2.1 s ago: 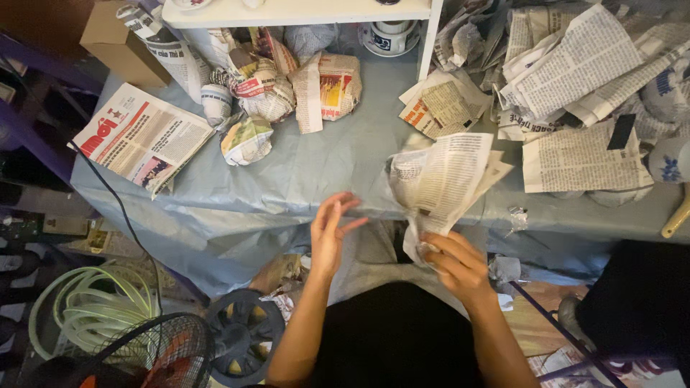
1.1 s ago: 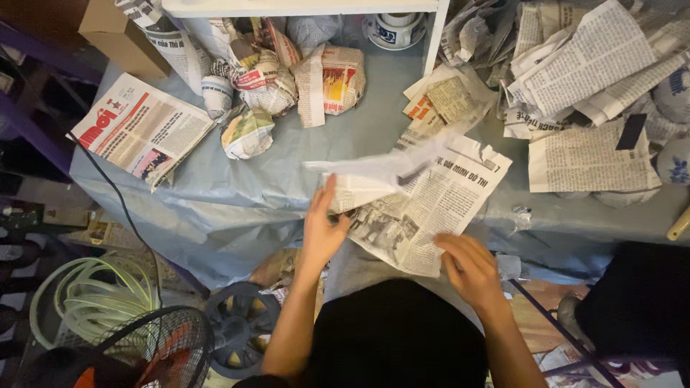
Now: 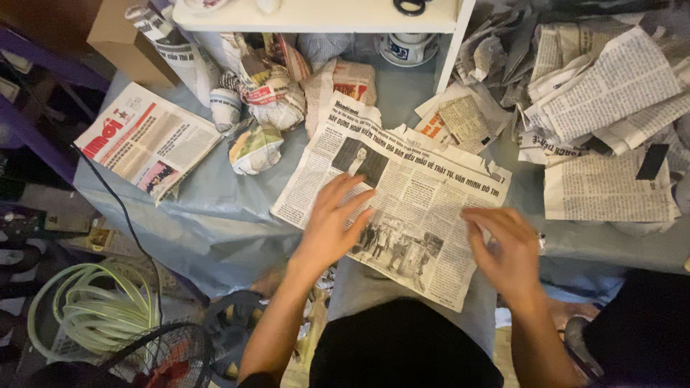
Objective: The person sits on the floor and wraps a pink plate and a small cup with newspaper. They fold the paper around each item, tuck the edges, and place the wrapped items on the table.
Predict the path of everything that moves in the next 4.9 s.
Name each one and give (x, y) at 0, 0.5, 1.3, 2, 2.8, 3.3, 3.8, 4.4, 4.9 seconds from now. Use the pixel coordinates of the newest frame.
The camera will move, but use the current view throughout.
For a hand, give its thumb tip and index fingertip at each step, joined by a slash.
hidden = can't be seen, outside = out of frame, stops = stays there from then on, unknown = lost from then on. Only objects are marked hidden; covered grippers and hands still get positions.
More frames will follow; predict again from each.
black-and-white newspaper sheet: (394, 196) (391, 198) (398, 202) (393, 198) (392, 196) (395, 188) (391, 201) (382, 192) (395, 174)
small white cup: (410, 39) hidden hidden (401, 101) (382, 195) (382, 195) (382, 195) (381, 198) (380, 187)
left hand: (368, 213)/(368, 191) (403, 203)/(392, 169) (406, 203)/(395, 169) (386, 194)/(359, 153) (353, 221)/(364, 222) (365, 202)/(373, 208) (361, 226)/(365, 236) (367, 238)/(366, 238) (373, 235)/(383, 217)
right hand: (472, 223)/(466, 212) (408, 61)/(412, 45) (418, 41)/(417, 29) (418, 138)/(410, 122) (460, 217)/(459, 200) (424, 257)/(426, 242) (395, 293)/(391, 272) (399, 219)/(396, 194) (402, 215)/(390, 192)

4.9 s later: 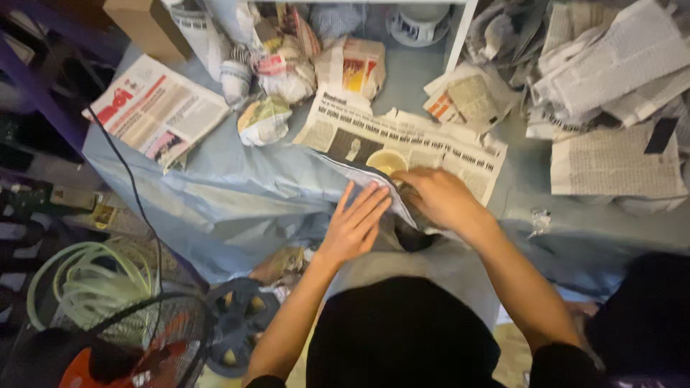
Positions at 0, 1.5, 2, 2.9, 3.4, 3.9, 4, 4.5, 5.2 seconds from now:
black-and-white newspaper sheet: (401, 156) (399, 147) (389, 144) (383, 166) (396, 153) (397, 158) (409, 159) (406, 162) (402, 167)
left hand: (376, 218)/(387, 198) (388, 185)/(387, 151) (390, 185)/(381, 130) (384, 200)/(388, 190) (384, 178)/(391, 167) (377, 179)/(379, 165) (386, 181)/(386, 166) (388, 175)/(389, 170) (382, 187)/(383, 164)
right hand: (406, 198)/(395, 175) (392, 216)/(411, 184) (390, 204)/(391, 174) (404, 226)/(389, 213) (406, 212)/(390, 197) (428, 191)/(444, 156) (417, 191)/(421, 164) (404, 184)/(399, 174) (406, 180)/(401, 166)

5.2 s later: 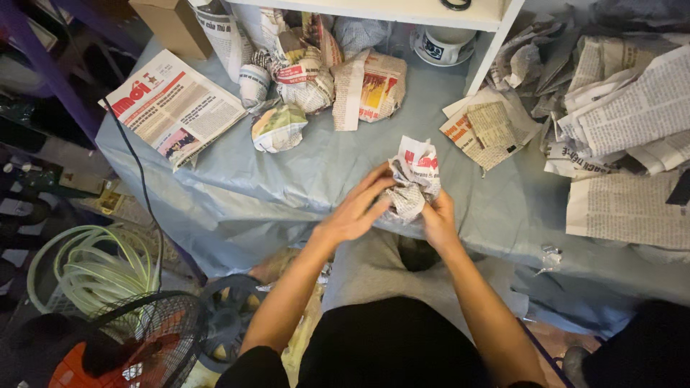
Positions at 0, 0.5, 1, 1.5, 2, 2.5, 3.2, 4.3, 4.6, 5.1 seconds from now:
black-and-white newspaper sheet: (412, 183) (411, 186) (406, 197) (400, 194) (403, 198) (403, 195) (398, 188) (333, 147) (320, 127) (320, 127)
newspaper piece with orange headline: (466, 129) (466, 129) (466, 129) (466, 129) (466, 129) (466, 129) (466, 129) (466, 129) (466, 129) (498, 123)
small yellowed newspaper scrap: (492, 128) (492, 128) (492, 128) (492, 128) (492, 128) (492, 128) (492, 128) (492, 128) (492, 128) (469, 142)
left hand: (390, 202)/(393, 179) (393, 228)/(395, 208) (405, 227)/(400, 204) (397, 201)/(406, 171) (398, 191)/(402, 175) (399, 178)/(399, 173) (402, 188)/(407, 169) (335, 175)/(309, 137) (347, 172)/(341, 152) (428, 173)/(419, 143)
right hand: (414, 196)/(411, 181) (420, 204)/(418, 179) (410, 204)/(406, 195) (406, 205)/(415, 167) (412, 198)/(415, 174) (411, 188)/(414, 172) (388, 209)/(413, 166) (368, 202)/(369, 190) (404, 197)/(408, 184) (457, 182)/(467, 166)

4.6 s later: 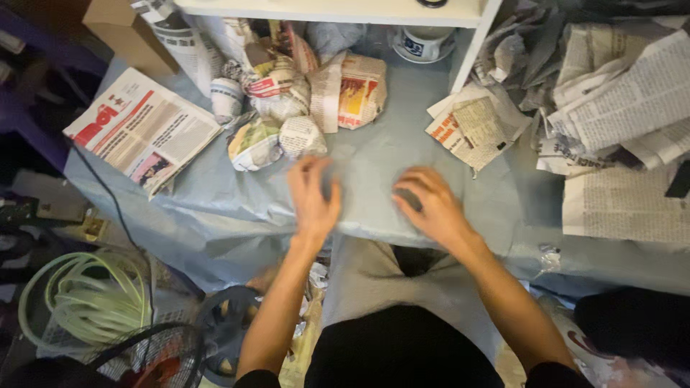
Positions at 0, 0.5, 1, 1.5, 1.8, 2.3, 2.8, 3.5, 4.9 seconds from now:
newspaper sheet with red masthead: (625, 99) (625, 99) (625, 99) (625, 92) (479, 121) (419, 154) (429, 162) (405, 163) (407, 182)
newspaper piece with orange headline: (453, 127) (479, 129) (410, 160) (425, 176) (404, 143) (403, 149) stops
small yellowed newspaper scrap: (480, 124) (461, 139) (440, 156) (441, 161) (419, 137) (419, 123) stops
left hand: (336, 179)/(327, 159) (418, 173)/(407, 142) (404, 163)/(386, 134) (409, 171)/(407, 155) (392, 159)/(386, 138) (386, 159)/(375, 131) (417, 179)/(407, 172) (360, 148)/(361, 139) (391, 206)/(396, 186)
right hand: (396, 200)/(399, 186) (448, 180)/(457, 163) (444, 183)/(451, 170) (521, 138)/(579, 119) (468, 170)/(488, 152) (440, 197)/(450, 166) (467, 169)/(462, 153) (459, 173)/(460, 161) (420, 241)/(414, 235)

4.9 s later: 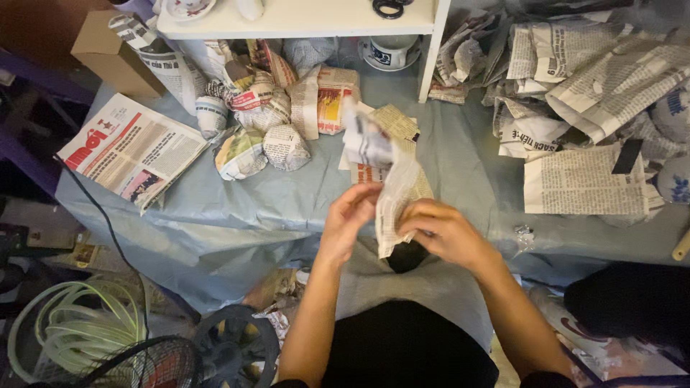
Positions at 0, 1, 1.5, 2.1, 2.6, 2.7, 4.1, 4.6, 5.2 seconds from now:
newspaper sheet with red masthead: (386, 178) (361, 195) (363, 204) (390, 216) (383, 225) (380, 229) (390, 224) (415, 189) (415, 189)
newspaper piece with orange headline: (372, 140) (372, 140) (372, 140) (372, 140) (372, 140) (372, 140) (405, 179) (426, 173) (402, 170)
small yellowed newspaper scrap: (396, 123) (396, 123) (396, 123) (396, 123) (396, 123) (396, 123) (435, 147) (471, 157) (467, 151)
left hand: (375, 206)/(380, 187) (325, 221)/(340, 205) (339, 244)/(346, 218) (337, 241)/(339, 232) (325, 286)/(329, 277) (321, 290)/(326, 281) (332, 218)/(312, 192) (330, 193)/(307, 158) (377, 179)/(376, 168)
right hand: (406, 237)/(400, 231) (393, 253)/(396, 248) (387, 274)/(396, 264) (466, 217)/(468, 219) (477, 189)/(492, 189) (450, 171)/(460, 163) (433, 160)/(433, 145) (470, 163)/(470, 149) (474, 158)/(471, 148)

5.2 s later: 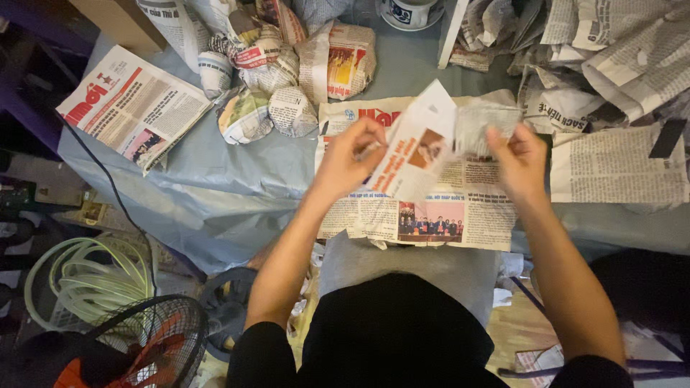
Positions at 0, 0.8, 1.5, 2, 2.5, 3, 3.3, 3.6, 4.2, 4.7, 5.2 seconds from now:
newspaper piece with orange headline: (415, 145) (388, 182) (372, 166) (368, 157) stops
small yellowed newspaper scrap: (485, 127) (471, 175) (414, 210) (428, 183) (420, 195) (432, 185) (431, 185) (418, 184) (406, 190) (417, 198) (419, 197)
left hand: (387, 152)/(386, 140) (377, 148)/(401, 134) (368, 136)/(386, 114) (397, 179)/(398, 170) (390, 211)/(395, 203) (406, 239)/(407, 222) (407, 229)/(404, 202) (401, 193)/(395, 189) (353, 193)/(355, 185) (359, 219)/(363, 215) (393, 217)/(392, 209)
right hand: (490, 134)/(489, 124) (477, 172)/(457, 161) (416, 210)/(407, 201) (437, 182)/(432, 170) (443, 204)/(445, 185) (466, 188)/(463, 180) (458, 197)/(455, 186) (439, 211)/(449, 192) (447, 200)/(455, 184) (456, 193)/(459, 183) (458, 189)/(458, 182)

